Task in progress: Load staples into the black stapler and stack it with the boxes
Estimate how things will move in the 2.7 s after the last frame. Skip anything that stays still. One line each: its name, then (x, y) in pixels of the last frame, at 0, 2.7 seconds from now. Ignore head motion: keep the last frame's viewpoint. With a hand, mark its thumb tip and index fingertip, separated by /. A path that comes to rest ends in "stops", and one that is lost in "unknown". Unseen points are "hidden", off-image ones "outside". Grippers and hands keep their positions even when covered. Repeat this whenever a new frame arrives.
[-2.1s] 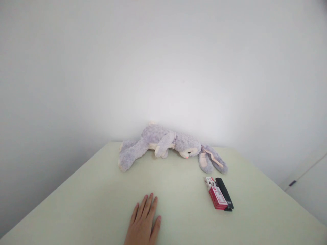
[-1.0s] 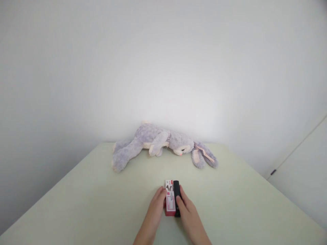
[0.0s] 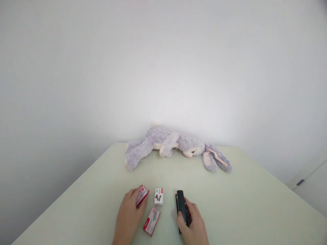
red and white staple box: (142, 195) (130, 214)
red and white staple box: (143, 199) (144, 190)
red and white staple box: (151, 221) (176, 229)
left hand: (143, 197)/(143, 188) (169, 242)/(169, 224)

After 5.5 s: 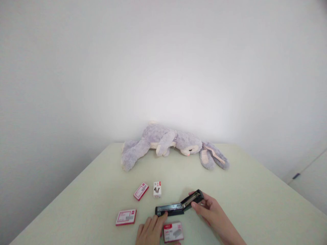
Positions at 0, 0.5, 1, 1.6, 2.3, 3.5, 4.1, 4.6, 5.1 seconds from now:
black stapler: (180, 206) (167, 208) (171, 205) (172, 205) (167, 196) (129, 203) (127, 205) stops
small white staple remover box: (157, 189) (157, 189) (157, 189) (157, 189) (157, 190) (122, 191) (122, 194) stops
red and white staple box: (126, 217) (126, 217) (127, 215) (130, 212) hidden (102, 218) (105, 217) stops
red and white staple box: (141, 191) (141, 191) (141, 191) (141, 191) (149, 187) (113, 195) stops
red and white staple box: (173, 232) (173, 232) (127, 236) (132, 222) (156, 207) hidden (115, 216) stops
right hand: (193, 203)/(190, 198) (169, 216)/(171, 208) (174, 212)/(175, 206) (174, 211)/(176, 207) (164, 189)/(168, 191) (168, 201)/(167, 191) (185, 211)/(187, 194) (186, 211)/(187, 194) unknown

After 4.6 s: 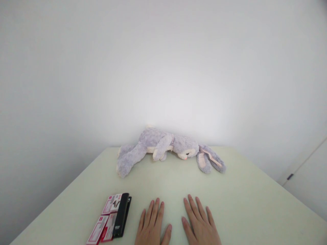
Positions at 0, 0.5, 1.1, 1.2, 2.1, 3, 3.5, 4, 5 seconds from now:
black stapler: (122, 215) (122, 215) (122, 215) (122, 215) (122, 215) (122, 215) (122, 212) (168, 202) (183, 202)
left hand: (166, 226)/(164, 204) (165, 225)/(163, 204) (166, 225)/(164, 204) (166, 225)/(164, 205) (165, 225)/(164, 204) (166, 226)/(164, 205) (167, 232)/(174, 224) (159, 225)/(162, 210) (147, 225)/(147, 209)

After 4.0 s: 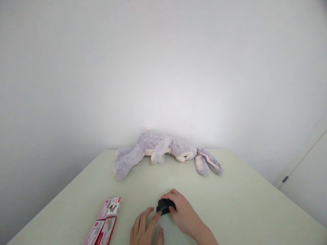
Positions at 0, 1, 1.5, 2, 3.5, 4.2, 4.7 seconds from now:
black stapler: (166, 206) (181, 205) (181, 205) (181, 205) (181, 205) (185, 216) (184, 216)
red and white staple box: (106, 231) (106, 231) (143, 234) (182, 236) (180, 238) stops
strip of silver staples: hidden hidden hidden hidden (164, 230) (170, 219) (171, 221)
left hand: (157, 229)/(160, 214) (144, 229)/(144, 213) unknown
right hand: (175, 212)/(161, 201) (219, 206)/(217, 201) unknown

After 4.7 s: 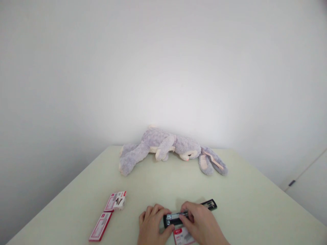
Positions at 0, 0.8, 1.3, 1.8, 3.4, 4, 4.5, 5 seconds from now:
black stapler: (188, 213) (178, 214) (178, 210) (188, 211) (180, 216) stops
red and white staple box: (100, 226) (100, 226) (100, 226) (100, 226) hidden (178, 225) (178, 231) (178, 231)
red and white staple box: (183, 236) (183, 236) (183, 236) (159, 225) (178, 237) stops
left hand: (172, 228)/(172, 216) (172, 227)/(173, 215) (164, 228)/(170, 214) (153, 241)/(163, 209) unknown
right hand: (183, 217)/(180, 215) (185, 215)/(184, 212) (185, 217)/(182, 213) (186, 211)/(185, 208) (182, 217)/(179, 210) (181, 218)/(177, 215) (182, 218)/(178, 213) (182, 217)/(178, 212)

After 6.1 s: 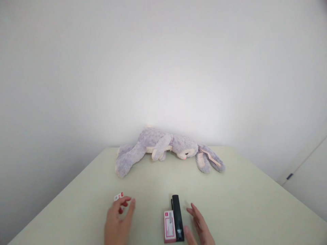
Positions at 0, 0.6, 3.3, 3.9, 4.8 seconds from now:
black stapler: (177, 217) (178, 218) (227, 199) stops
small white staple remover box: (119, 198) (160, 206) (213, 188) stops
left hand: (135, 203)/(132, 199) (159, 199)/(161, 204) unknown

